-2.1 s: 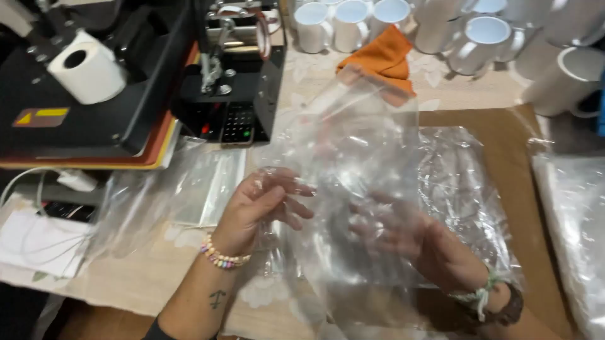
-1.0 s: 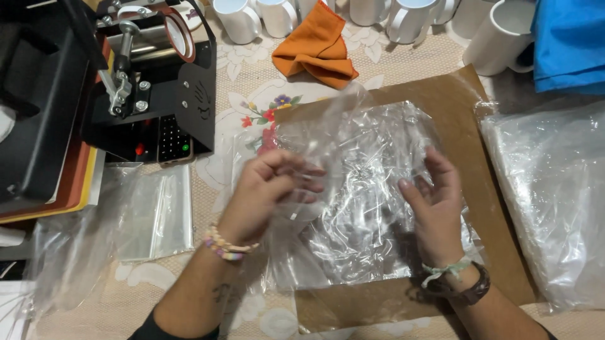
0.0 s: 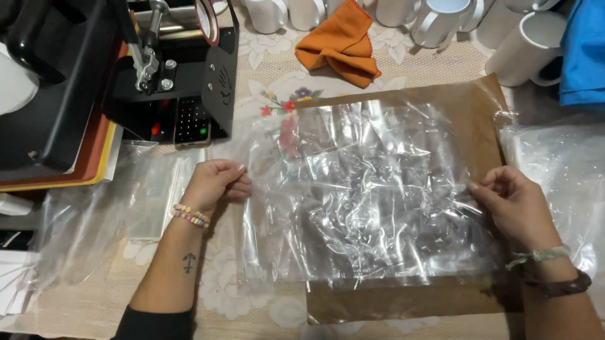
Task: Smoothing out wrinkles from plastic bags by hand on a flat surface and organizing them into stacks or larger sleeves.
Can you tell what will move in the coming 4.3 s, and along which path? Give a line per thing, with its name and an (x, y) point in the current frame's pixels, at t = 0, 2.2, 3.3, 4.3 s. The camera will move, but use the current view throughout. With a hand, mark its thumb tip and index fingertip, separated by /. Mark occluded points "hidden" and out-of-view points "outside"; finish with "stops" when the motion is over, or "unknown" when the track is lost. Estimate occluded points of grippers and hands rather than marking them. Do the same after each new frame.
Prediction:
clear plastic bag: (357, 194) (395, 185) (395, 185) hidden
clear plastic bag: (80, 227) (76, 227) (204, 168) (356, 193)
left hand: (243, 168)/(248, 173) (122, 256)/(92, 228) (81, 243)/(92, 236) (259, 216)/(255, 214)
right hand: (471, 191)/(482, 187) (418, 145)/(435, 104) (359, 228)/(353, 228) (458, 202)/(454, 197)

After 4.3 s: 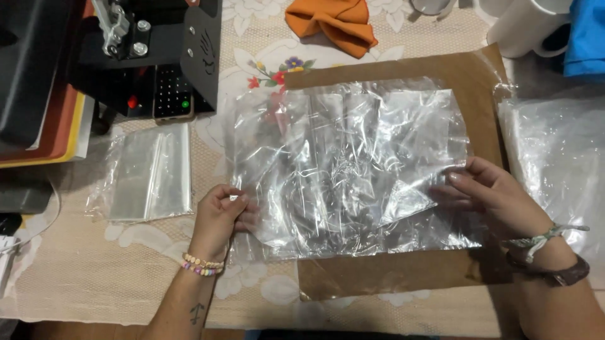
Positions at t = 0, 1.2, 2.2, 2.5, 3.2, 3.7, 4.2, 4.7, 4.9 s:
clear plastic bag: (348, 172) (351, 170) (349, 169) (364, 162) (364, 168) (364, 170) (356, 172) stops
left hand: (247, 197)/(243, 195) (257, 207)/(259, 212) (259, 209)/(256, 213) (362, 264)/(369, 229) (362, 268)/(369, 213) (352, 239)/(367, 206) (352, 242)/(368, 203) (351, 244)/(365, 202) (351, 246)/(359, 199)
right hand: (451, 180)/(447, 176) (425, 206)/(404, 184) (392, 215)/(389, 203) (391, 213)/(381, 203) (444, 228)/(430, 215) (496, 233)/(482, 221) (475, 205)/(444, 176) (443, 139)/(423, 115) (447, 120)/(439, 114)

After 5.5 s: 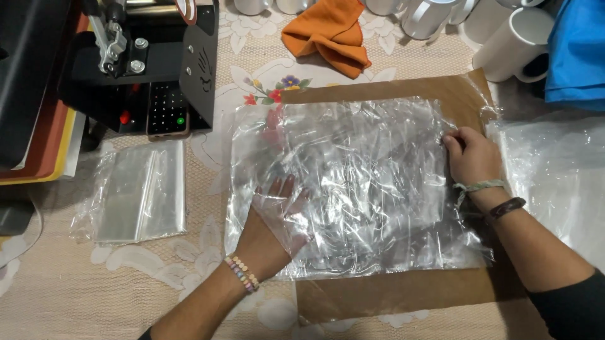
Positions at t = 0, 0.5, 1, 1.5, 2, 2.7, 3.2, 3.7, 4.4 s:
left hand: (310, 239)/(312, 188) (256, 175)/(240, 165) (241, 196)/(233, 147) (240, 197)/(233, 147) (230, 182)/(222, 139) (322, 150)/(299, 122) (270, 142)/(241, 118) (331, 179)/(327, 147) (372, 240)/(369, 191)
right hand: (447, 137)/(446, 141) (439, 140)/(447, 146) (440, 142)/(452, 148) (309, 157)/(301, 120) (327, 157)/(341, 122) (346, 148)/(358, 116) (404, 120)/(427, 96) (433, 115)/(466, 90) (455, 199)/(454, 215)

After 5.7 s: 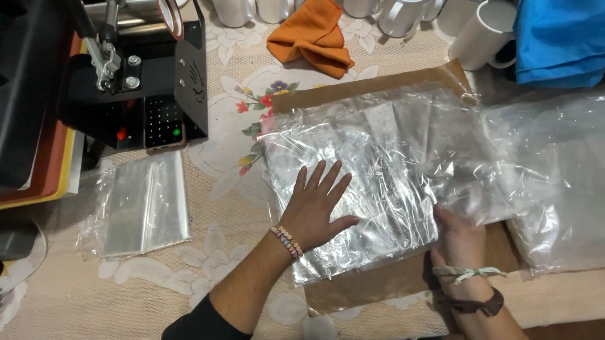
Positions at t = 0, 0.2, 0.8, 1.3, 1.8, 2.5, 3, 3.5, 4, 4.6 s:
loose stack of clear plastic bags: (388, 179) (391, 177) (318, 190) (334, 192) (339, 174) (345, 175) (340, 173) (341, 170) (360, 178) (350, 189)
left hand: (359, 220)/(349, 175) (348, 211)/(337, 167) (312, 185)/(310, 154) (228, 142)/(260, 126) (274, 120)/(303, 106) (279, 161)/(298, 151) (293, 127)/(310, 115) (306, 102)/(318, 89) (313, 136)/(274, 111) (291, 160)/(300, 165)
right hand: (435, 209)/(448, 223) (446, 205)/(455, 194) (371, 249)/(355, 233) (393, 229)/(406, 189) (416, 224)/(399, 200) (427, 157)/(421, 139) (335, 133)/(367, 104) (351, 157)/(355, 155) (385, 175)/(392, 167) (382, 185)/(386, 160)

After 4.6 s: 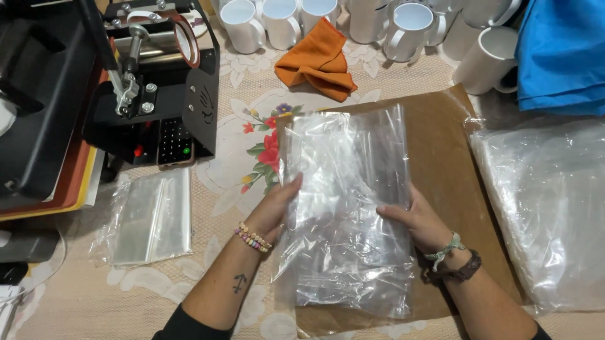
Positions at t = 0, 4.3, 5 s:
large plastic sleeve full of bags: (548, 212) (454, 198) (410, 193)
left hand: (290, 179)/(300, 183) (572, 241)/(535, 247) outside

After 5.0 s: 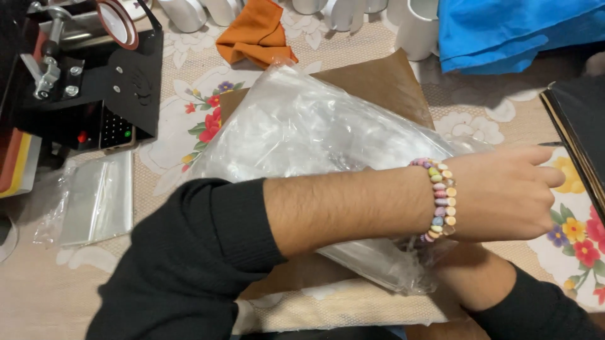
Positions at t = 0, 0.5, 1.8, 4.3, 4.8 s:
large plastic sleeve full of bags: (331, 170) (335, 173) (341, 175) (392, 153) (392, 153)
left hand: (534, 215)/(510, 225) (504, 249)/(520, 251) (465, 286)/(445, 290) (142, 167)/(104, 145) (136, 170)/(112, 148)
right hand: (516, 220)/(498, 218) (544, 207)/(486, 207) (525, 254)/(470, 280) (321, 221)/(332, 178) (304, 212)/(313, 174)

